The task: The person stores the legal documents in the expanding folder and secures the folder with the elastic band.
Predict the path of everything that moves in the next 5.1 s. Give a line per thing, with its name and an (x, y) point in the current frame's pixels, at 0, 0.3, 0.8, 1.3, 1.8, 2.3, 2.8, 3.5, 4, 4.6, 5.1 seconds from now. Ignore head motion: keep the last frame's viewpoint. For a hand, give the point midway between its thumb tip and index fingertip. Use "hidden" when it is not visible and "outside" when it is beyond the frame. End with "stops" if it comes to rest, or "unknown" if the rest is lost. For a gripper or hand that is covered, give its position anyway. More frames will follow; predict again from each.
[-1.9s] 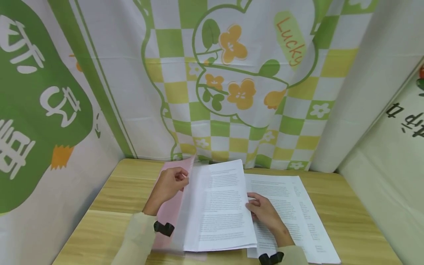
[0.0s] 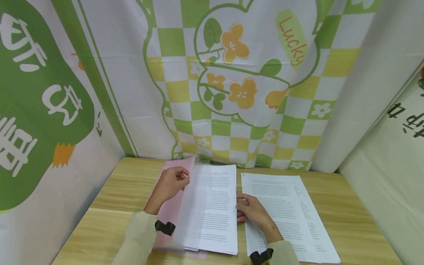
stack of printed white documents: (207, 208) (206, 206) (203, 206) (200, 206) (197, 206) (195, 205) (194, 206) stops
right hand: (238, 200) (238, 200) (235, 198) (230, 197) (224, 197) (219, 197) (214, 197) (210, 195) (209, 195) (208, 197) (214, 196)

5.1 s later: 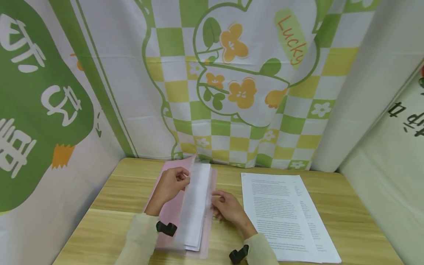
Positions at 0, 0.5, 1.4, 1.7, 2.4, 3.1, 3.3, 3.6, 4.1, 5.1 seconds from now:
right hand: (214, 196) (229, 196) (286, 208) (289, 212) (292, 211) (297, 209) (301, 209) stops

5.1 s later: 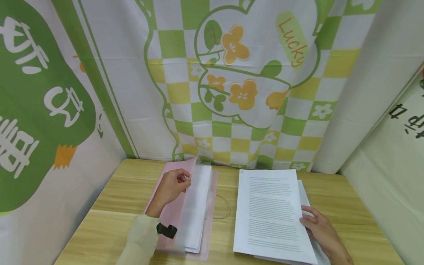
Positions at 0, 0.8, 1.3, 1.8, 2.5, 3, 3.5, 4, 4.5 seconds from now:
stack of printed white documents: (271, 213) (252, 211) (243, 213) (237, 209) (228, 203) (221, 202) (216, 204) (211, 205) (207, 206)
right hand: (302, 210) (282, 204) (272, 202) (266, 199) (259, 194) (251, 196) (247, 198) (241, 199) (236, 200)

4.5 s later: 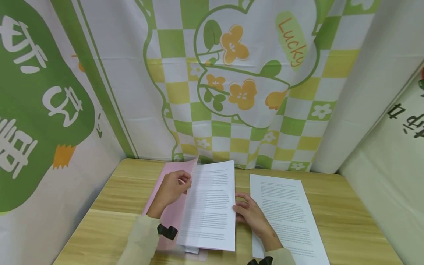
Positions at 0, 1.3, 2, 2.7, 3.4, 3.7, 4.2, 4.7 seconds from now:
stack of printed white documents: (207, 205) (203, 205) (200, 204) (198, 206) (196, 205) stops
right hand: (236, 199) (231, 200) (225, 198) (219, 199) (214, 199) (212, 199) stops

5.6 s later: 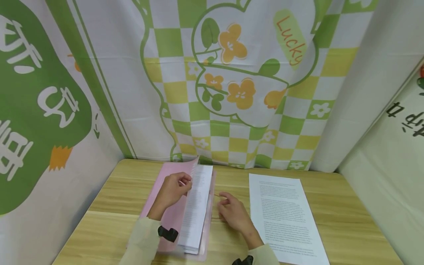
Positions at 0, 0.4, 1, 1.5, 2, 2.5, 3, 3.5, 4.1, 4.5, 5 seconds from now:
stack of printed white documents: (282, 217) (282, 217) (282, 217) (282, 216) (282, 218) (281, 216) (278, 217) (277, 216) (270, 218) (269, 215) (258, 213)
right hand: (222, 199) (248, 200) (294, 213) (302, 218) (302, 216) (301, 214) (308, 215) (308, 210) (301, 212) (298, 212) (288, 209)

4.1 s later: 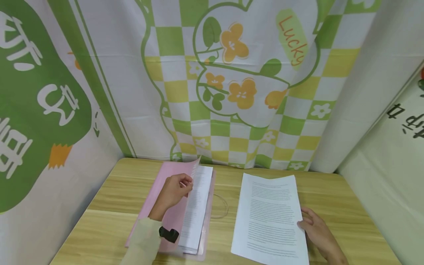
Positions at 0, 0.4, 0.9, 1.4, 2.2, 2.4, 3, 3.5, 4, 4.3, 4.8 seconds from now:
stack of printed white documents: (270, 218) (268, 215) (258, 213) (253, 211) (250, 207) (246, 207) (236, 207) (229, 207) (224, 206) (221, 203) (215, 202)
right hand: (300, 213) (298, 212) (287, 209) (283, 207) (281, 202) (277, 201) (266, 200) (259, 199) (253, 197) (250, 196) (244, 194)

